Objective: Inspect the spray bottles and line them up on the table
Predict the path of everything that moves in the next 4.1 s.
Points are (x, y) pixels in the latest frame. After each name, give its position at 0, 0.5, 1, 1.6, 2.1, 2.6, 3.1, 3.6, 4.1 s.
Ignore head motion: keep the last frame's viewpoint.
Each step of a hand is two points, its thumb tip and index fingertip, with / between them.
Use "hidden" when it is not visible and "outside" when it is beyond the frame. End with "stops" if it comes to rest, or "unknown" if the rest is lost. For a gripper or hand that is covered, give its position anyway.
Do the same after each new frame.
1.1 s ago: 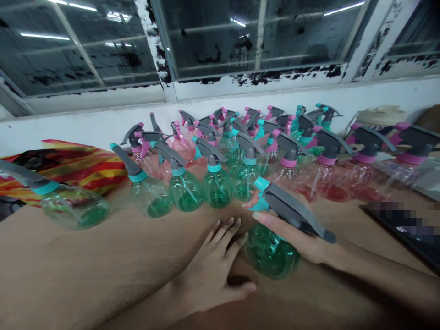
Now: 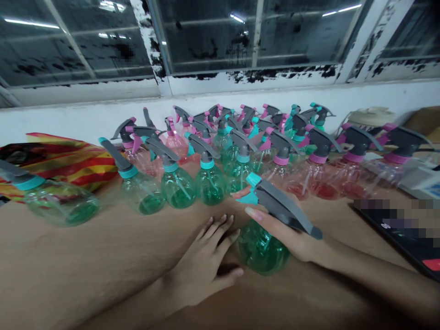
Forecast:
green spray bottle: (266, 235) (267, 239) (266, 238) (265, 238) (266, 241) (266, 241) (265, 241) (266, 242) (260, 243)
right hand: (248, 213)/(237, 199) (247, 214)/(248, 220) (249, 217)/(239, 203) (247, 216)/(239, 204) (248, 218)/(241, 211) unknown

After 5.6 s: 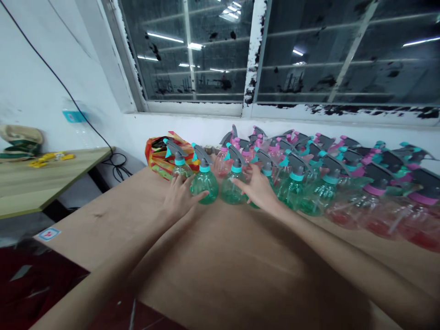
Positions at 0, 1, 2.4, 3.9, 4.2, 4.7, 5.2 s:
green spray bottle: (235, 182) (270, 234) (394, 231) (391, 234) (391, 234) (391, 234) (397, 239)
left hand: (207, 191)/(198, 176) (277, 275)/(264, 224) (319, 252)/(314, 227) stops
right hand: (234, 179)/(244, 165) (269, 244)/(269, 213) (370, 207)/(364, 208) (369, 209)/(364, 215) (368, 212)/(354, 205) (368, 214)/(354, 207) (374, 215)/(362, 215)

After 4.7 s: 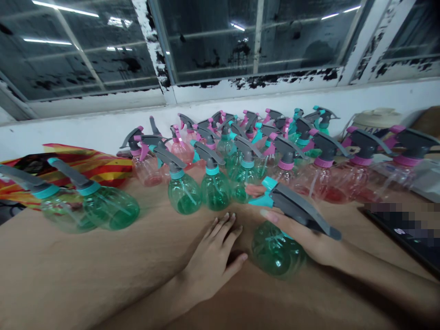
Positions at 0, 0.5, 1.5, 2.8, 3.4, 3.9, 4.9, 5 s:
green spray bottle: (280, 238) (282, 246) (281, 246) hidden (281, 246) (269, 245) (149, 209) (151, 205)
left hand: (245, 256)/(242, 229) (245, 257)/(242, 229) (245, 256)/(243, 227) (244, 257)/(244, 228) (245, 257)/(244, 228) (258, 282)/(248, 230) (144, 223)/(124, 205) (147, 219)/(126, 198)
right hand: (264, 215)/(254, 208) (265, 218)/(258, 218) (261, 222)/(249, 203) unknown

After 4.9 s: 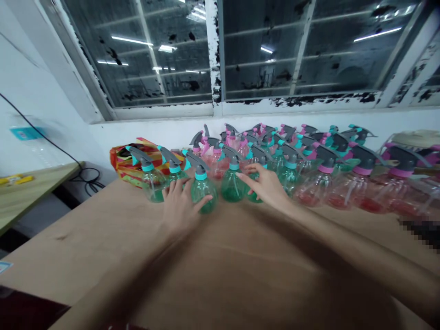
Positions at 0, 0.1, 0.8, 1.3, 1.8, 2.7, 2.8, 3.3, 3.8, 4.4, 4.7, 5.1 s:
green spray bottle: (203, 190) (204, 187) (205, 182) (201, 179) stops
green spray bottle: (234, 182) (234, 182) (234, 188) (275, 235) (343, 235) (324, 209) (325, 210) (328, 211) stops
left hand: (210, 194)/(195, 180) (211, 192)/(197, 176) (210, 192)/(194, 174) (284, 265)/(267, 221) (355, 278)/(335, 217) (280, 231)/(280, 210) stops
right hand: (239, 174)/(243, 170) (236, 173)/(241, 167) (226, 183)/(237, 174) (276, 231)/(278, 211) (344, 209)/(327, 191) (312, 184)/(306, 178) (313, 184)/(308, 181) (318, 185)/(311, 185) (316, 187)/(307, 182) (315, 186)/(309, 190) stops

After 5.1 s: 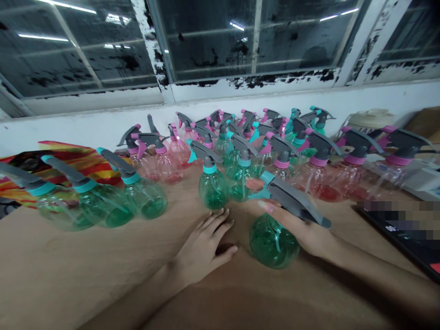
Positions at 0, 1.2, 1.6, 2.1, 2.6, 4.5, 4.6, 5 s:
green spray bottle: (276, 232) (277, 233) (276, 232) (276, 235) (277, 235) hidden (280, 248) (279, 249)
right hand: (261, 204)/(258, 207) (259, 207)/(255, 199) (261, 206)/(254, 192) (259, 208)/(253, 202) (259, 208)/(255, 206) unknown

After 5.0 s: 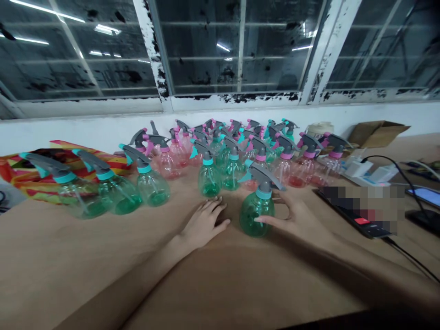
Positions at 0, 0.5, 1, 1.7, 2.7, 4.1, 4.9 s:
green spray bottle: (258, 209) (215, 206) (187, 190) (181, 185) (182, 180) stops
green spray bottle: (210, 176) (210, 176) (210, 176) (210, 176) (209, 178) (276, 201) (260, 196)
left hand: (229, 221)/(227, 206) (193, 247)/(195, 228) (164, 260)/(167, 237) (164, 259)/(168, 237) (196, 219)/(199, 208) (250, 233)/(246, 202) (244, 226)/(243, 205)
right hand: (260, 218)/(261, 195) (213, 215)/(219, 192) (177, 195)/(191, 178) (184, 187)/(193, 172) (201, 176)/(215, 167) (266, 182)/(260, 180) (247, 179)/(241, 173)

